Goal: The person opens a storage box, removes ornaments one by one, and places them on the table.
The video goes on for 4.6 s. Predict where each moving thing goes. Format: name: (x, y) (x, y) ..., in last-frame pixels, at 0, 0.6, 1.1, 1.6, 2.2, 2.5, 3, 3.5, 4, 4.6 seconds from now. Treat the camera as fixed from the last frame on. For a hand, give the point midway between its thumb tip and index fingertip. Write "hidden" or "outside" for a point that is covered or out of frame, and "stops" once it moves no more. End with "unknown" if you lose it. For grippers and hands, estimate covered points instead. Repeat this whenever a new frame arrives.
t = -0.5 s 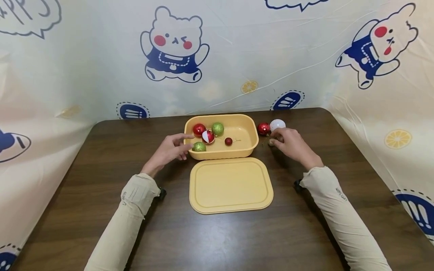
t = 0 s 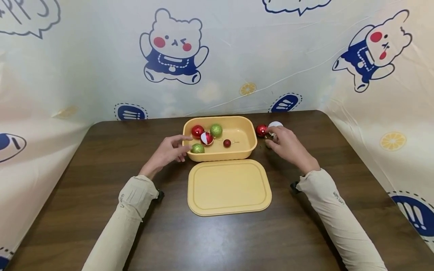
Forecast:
small dark red ornament: (227, 143) (227, 143) (227, 143) (228, 143) (230, 143) (230, 142) (235, 135) (254, 126) (269, 126) (271, 135)
right hand: (259, 136) (238, 135) (224, 140) (222, 143) (222, 144) (222, 142) (227, 135) (247, 127) (262, 126) (264, 136)

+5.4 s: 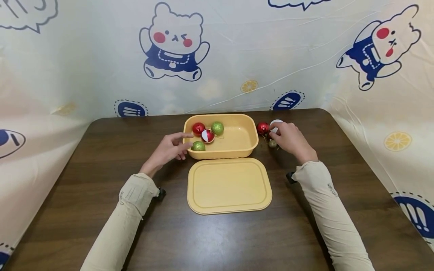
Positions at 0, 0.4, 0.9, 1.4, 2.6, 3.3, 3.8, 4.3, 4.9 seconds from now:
green glitter ornament: (198, 147) (198, 147) (198, 147) (198, 147) (197, 147) (199, 147) (200, 145) (204, 140) (224, 135)
right hand: (263, 133) (257, 131) (234, 135) (205, 143) (191, 147) (193, 144) (193, 140) (197, 135) (218, 130)

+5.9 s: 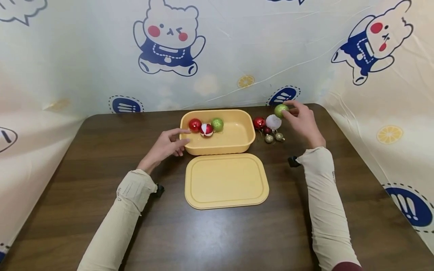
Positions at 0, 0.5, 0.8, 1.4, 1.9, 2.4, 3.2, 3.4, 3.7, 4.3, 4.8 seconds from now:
green glitter ornament: (281, 111) (289, 122) (287, 124) stops
red and white ornament: (207, 129) (207, 129) (207, 129) (207, 129) (207, 129) (207, 129) (202, 140) (201, 143) (198, 145) (197, 145) (202, 144)
right hand: (277, 107) (285, 119) (282, 121) (278, 117) (240, 115) (207, 123) (198, 133) (197, 136) (195, 141) stops

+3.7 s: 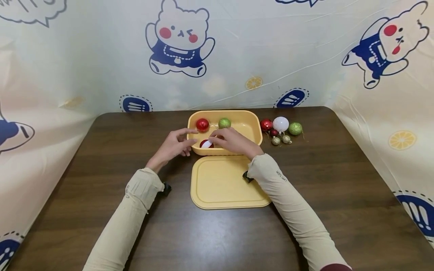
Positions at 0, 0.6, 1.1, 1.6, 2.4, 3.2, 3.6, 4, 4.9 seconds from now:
red and white ornament: (206, 145) (205, 145) (210, 144) (212, 139) (229, 129) (256, 126) (269, 124) (288, 126) (296, 136)
right hand: (202, 142) (206, 144) (204, 143) (203, 135) (222, 127) (250, 124) (264, 123) (282, 124) (293, 136)

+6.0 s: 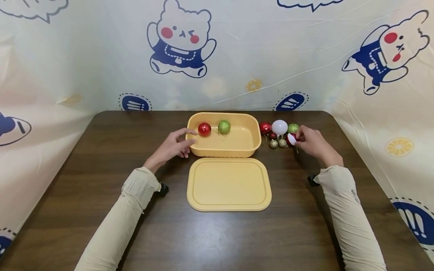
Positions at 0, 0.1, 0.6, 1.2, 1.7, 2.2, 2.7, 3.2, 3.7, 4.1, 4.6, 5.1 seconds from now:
green glitter ornament: (224, 127) (224, 127) (224, 127) (224, 127) (224, 127) (222, 128) (221, 132) (220, 132) (221, 133) (222, 127) (232, 133) (238, 136)
right hand: (290, 141) (289, 140) (288, 139) (257, 133) (222, 129) (211, 128) (213, 131) (212, 132) (212, 133) (215, 128) (225, 133) (230, 137)

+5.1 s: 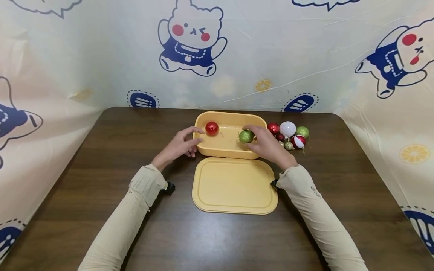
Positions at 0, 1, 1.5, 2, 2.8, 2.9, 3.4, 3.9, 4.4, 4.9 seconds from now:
green glitter ornament: (246, 136) (248, 133) (269, 123) (295, 128) (317, 138) (316, 139) (311, 143) (308, 140) (299, 138) (299, 138)
right hand: (238, 137) (240, 134) (261, 124) (287, 127) (312, 137) (310, 138) (305, 141) (301, 138) (301, 136) (302, 134)

